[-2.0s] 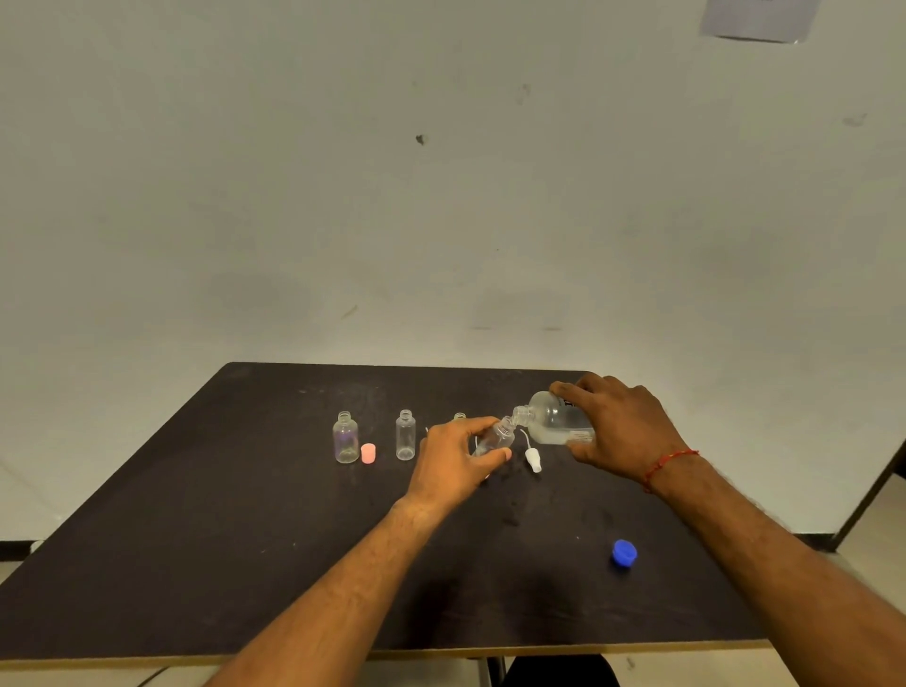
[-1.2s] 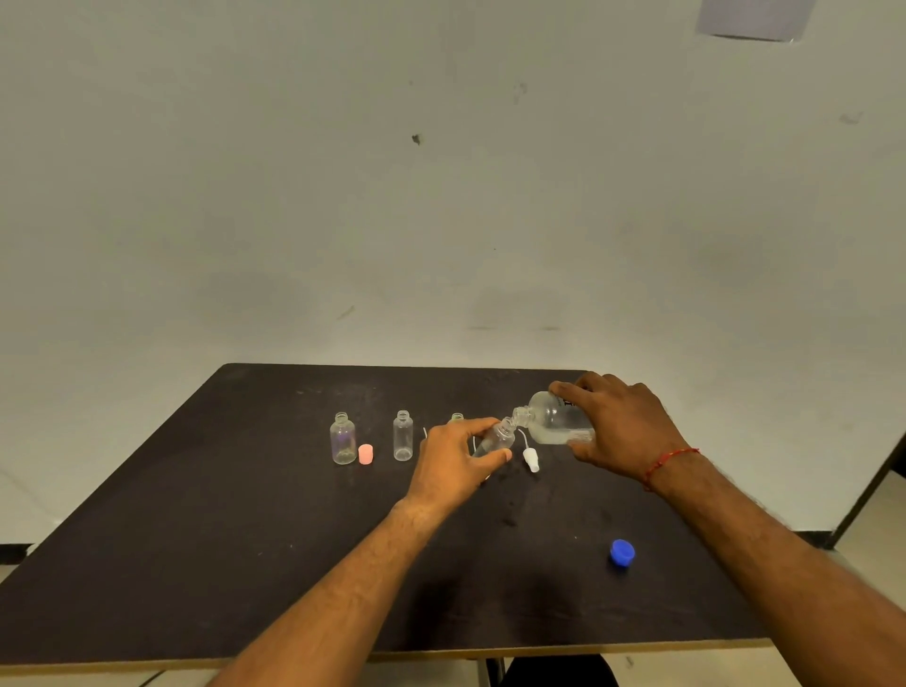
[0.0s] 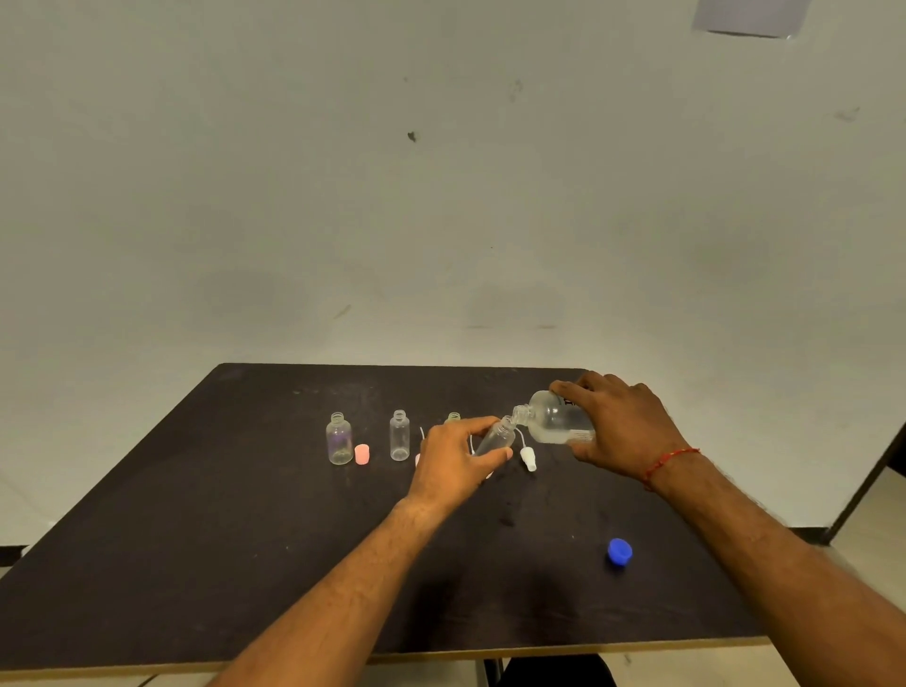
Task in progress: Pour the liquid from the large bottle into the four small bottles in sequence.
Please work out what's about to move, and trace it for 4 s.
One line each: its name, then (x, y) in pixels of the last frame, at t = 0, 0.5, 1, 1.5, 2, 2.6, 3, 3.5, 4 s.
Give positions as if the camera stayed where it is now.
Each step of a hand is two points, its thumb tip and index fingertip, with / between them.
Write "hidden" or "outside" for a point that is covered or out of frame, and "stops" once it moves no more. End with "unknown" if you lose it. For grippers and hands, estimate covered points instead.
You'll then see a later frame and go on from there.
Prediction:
large clear plastic bottle: (569, 421) (583, 454) (599, 474) (594, 477) (574, 470) (562, 465) (546, 452) (514, 429) (508, 422)
small slim clear bottle: (494, 443) (513, 444) (502, 445) stops
small yellow-tinted bottle: (453, 418) (453, 418) (453, 418) (453, 418) (453, 418) (456, 427) (461, 423) (443, 426) (426, 429)
left hand: (509, 448)/(509, 424) (525, 443)/(517, 417) (513, 445)/(502, 427) (516, 445)/(498, 421) (459, 430)/(445, 425) (465, 434)/(452, 421) (472, 431)/(459, 412) (461, 433)/(458, 410) (448, 437)/(446, 415)
right hand: (566, 442)/(552, 383) (564, 473)/(581, 422) (576, 485)/(602, 445) (572, 488)/(598, 447) (551, 483)/(579, 440) (539, 476)/(568, 432) (524, 467)/(546, 415) (500, 453)/(507, 392) (498, 445)/(496, 382)

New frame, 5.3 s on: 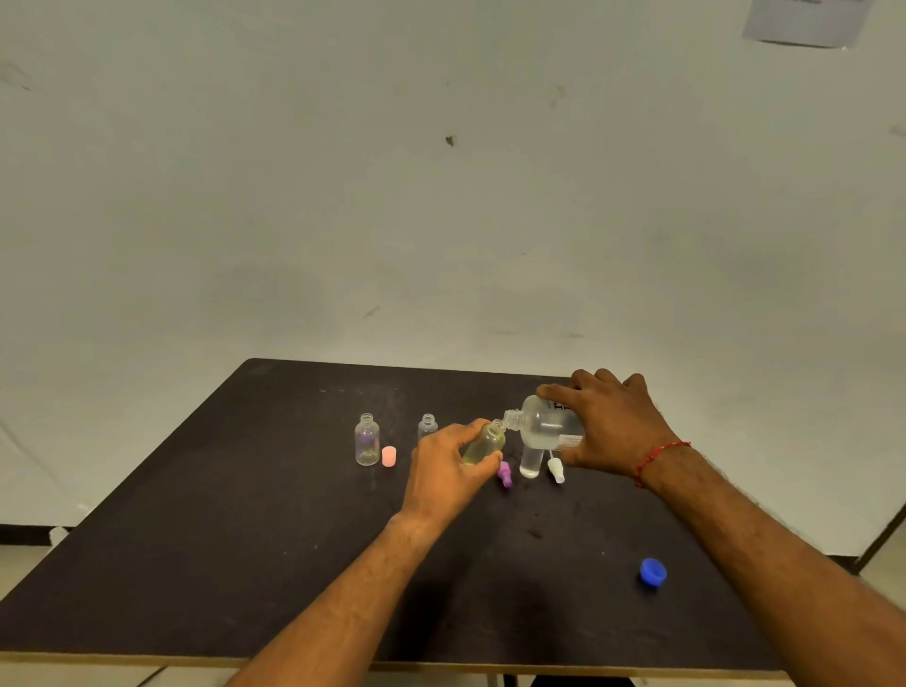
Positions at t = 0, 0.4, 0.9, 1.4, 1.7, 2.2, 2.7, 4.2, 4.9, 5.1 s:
large clear plastic bottle: (561, 425) (561, 425) (561, 424) (561, 425) (561, 425) (562, 425) (562, 425) (602, 486) (601, 481) (586, 476)
left hand: (498, 450)/(496, 427) (498, 450)/(494, 424) (498, 453)/(497, 430) (499, 454)/(496, 430) (500, 454)/(495, 427) (500, 452)/(498, 427) (501, 454)/(504, 431) (487, 449)/(477, 429) (444, 428)/(444, 427) (430, 437)/(412, 426)
right hand: (545, 448)/(536, 384) (547, 450)/(537, 386) (549, 450)/(536, 386) (551, 451)/(535, 386) (551, 451)/(535, 386) (554, 451)/(536, 386) (555, 451)/(537, 386) (577, 502)/(601, 454) (576, 495)/(601, 447) (564, 492)/(587, 442)

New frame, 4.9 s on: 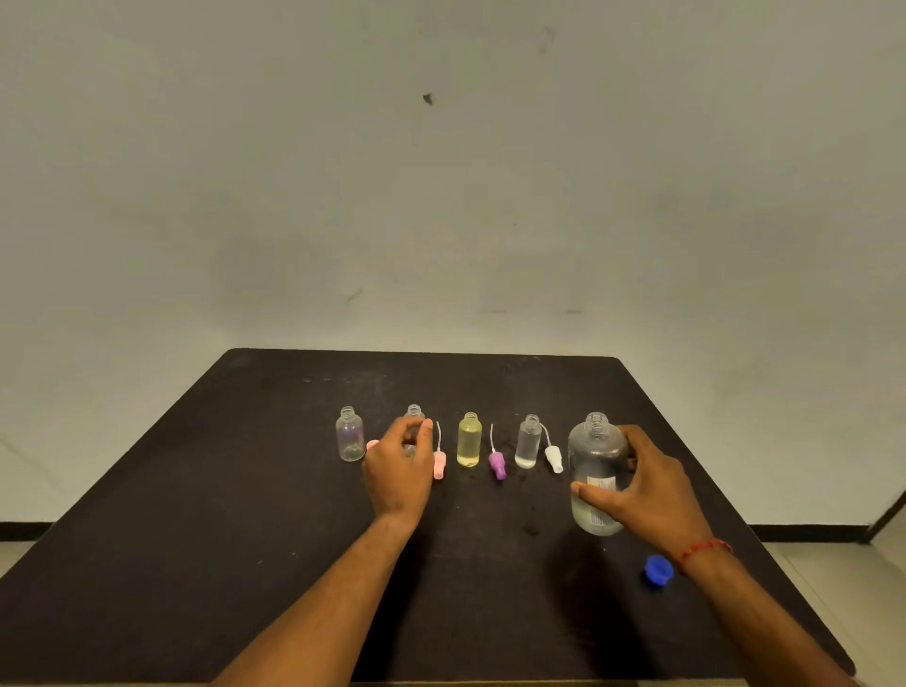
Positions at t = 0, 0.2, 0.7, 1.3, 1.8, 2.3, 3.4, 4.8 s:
large clear plastic bottle: (597, 476) (581, 471) (555, 464) (502, 437) (505, 433) (509, 428) (510, 421) (513, 419)
small slim clear bottle: (413, 429) (413, 429) (406, 425) (416, 438) (411, 453) (416, 455) (421, 457) (426, 454)
left hand: (426, 422)/(426, 421) (412, 431)/(393, 420) (420, 428)/(411, 421) (438, 442)/(423, 413) (435, 455)/(422, 419) (443, 456)/(427, 419) stops
right hand: (571, 492)/(597, 438) (557, 489)/(582, 434) (529, 484)/(554, 422) (481, 467)/(493, 391) (482, 466)/(484, 384) (494, 461)/(484, 377) (500, 451)/(478, 371) (507, 448)/(479, 372)

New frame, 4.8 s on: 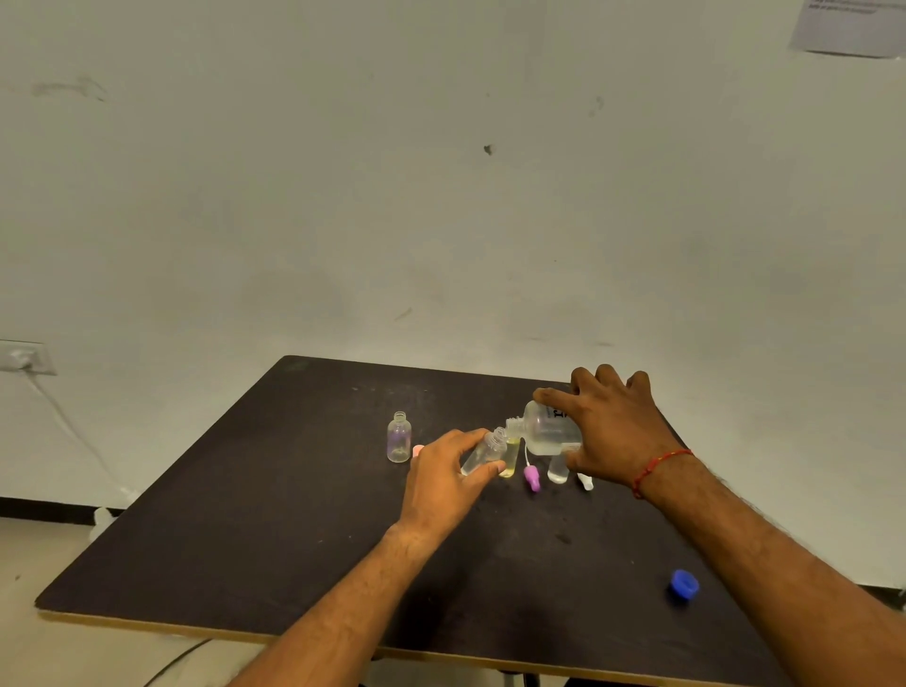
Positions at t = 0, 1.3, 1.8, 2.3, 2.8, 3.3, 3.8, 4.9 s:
large clear plastic bottle: (562, 428) (569, 451) (585, 481) (596, 478) (578, 474) (557, 465) (519, 454) (511, 427)
small slim clear bottle: (484, 452) (492, 453) (457, 441) (452, 443) (451, 444) (451, 444) (451, 444) hidden
small wide purple-tinted bottle: (398, 438) (398, 438) (398, 438) (398, 438) (398, 438) (404, 439) (414, 430) (434, 442)
left hand: (501, 458)/(487, 426) (506, 460)/(492, 425) (467, 442)/(457, 423) (460, 443)/(452, 430) (423, 440)/(414, 442) (416, 439)/(400, 422) (430, 434)/(409, 414) (456, 448)/(437, 412)
right hand: (556, 453)/(534, 384) (547, 469)/(560, 407) (558, 489)/(589, 445) (570, 490)/(600, 443) (552, 487)/(583, 440) (530, 478)/(560, 429) (497, 469)/(515, 411) (500, 451)/(493, 379)

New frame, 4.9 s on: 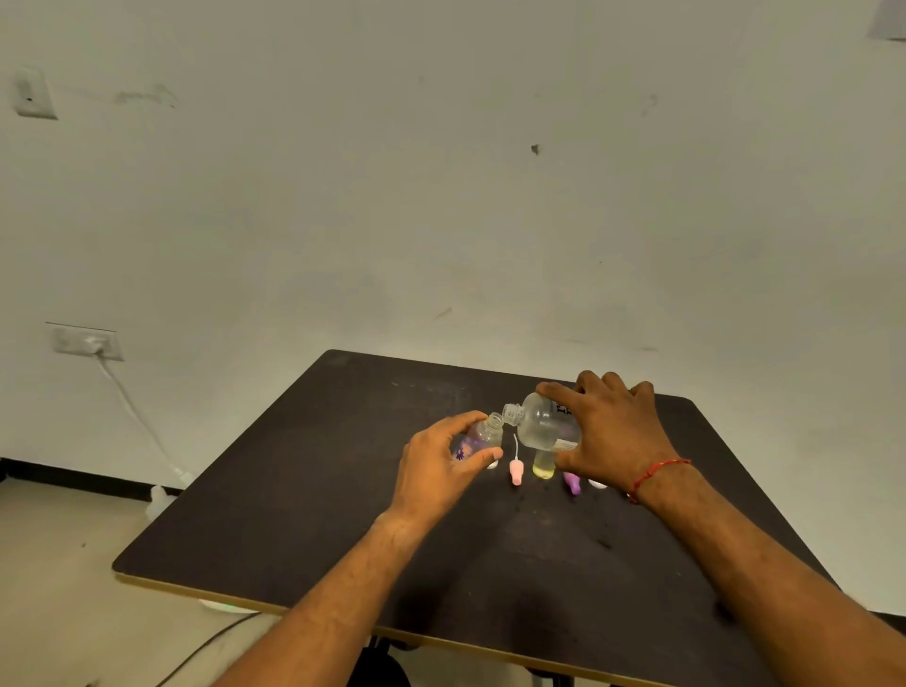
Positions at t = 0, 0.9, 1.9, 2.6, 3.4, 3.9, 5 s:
large clear plastic bottle: (556, 428) (563, 423) (566, 422) (567, 420) (564, 416) (564, 415) (583, 460)
right hand: (545, 452)/(539, 379) (560, 445)/(537, 377) (562, 444)/(539, 378) (569, 438)/(539, 377) (565, 435)/(531, 374) (564, 434)/(529, 375) (553, 466)/(585, 420)

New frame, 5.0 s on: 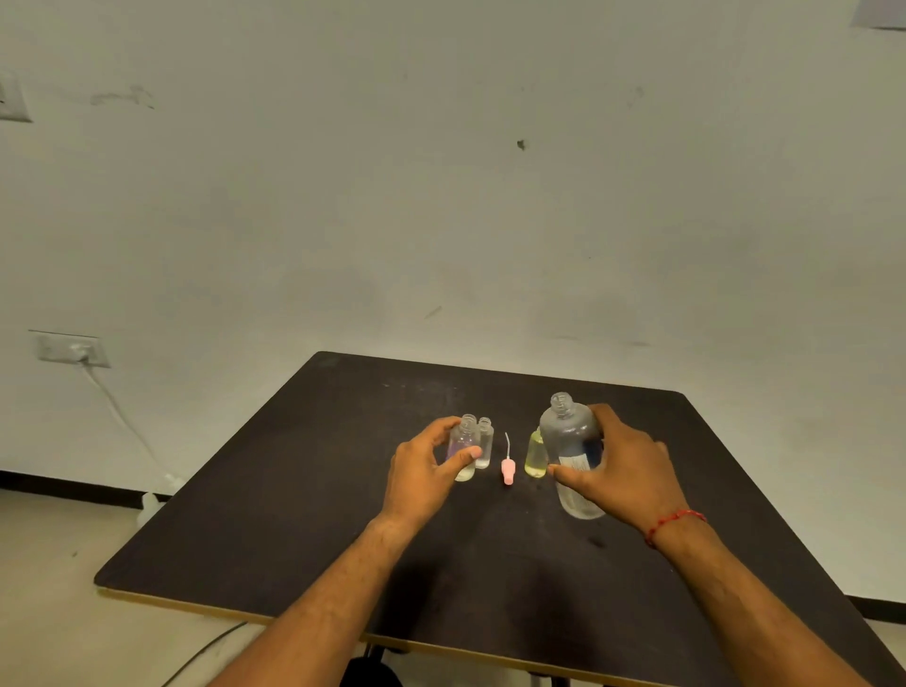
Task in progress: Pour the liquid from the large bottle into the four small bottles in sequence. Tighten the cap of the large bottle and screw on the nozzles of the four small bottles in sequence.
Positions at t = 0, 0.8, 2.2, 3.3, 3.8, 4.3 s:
large clear plastic bottle: (573, 458) (603, 477) (680, 501) (686, 512) stops
blue bottle cap: (727, 596) (727, 596) (727, 596) (755, 490) (716, 458) (714, 461)
small wide purple-tinted bottle: (464, 448) (423, 437) (437, 437) stops
left hand: (479, 449)/(464, 417) (433, 437)/(424, 416) (637, 520)/(623, 477) (710, 537)/(675, 488) (708, 537)/(672, 483) (716, 538)/(677, 483)
right hand: (543, 465)/(574, 417) (575, 487)/(608, 443) (652, 509)/(687, 470) (732, 494)/(753, 485) (703, 462)/(713, 449) (681, 465)/(708, 459)

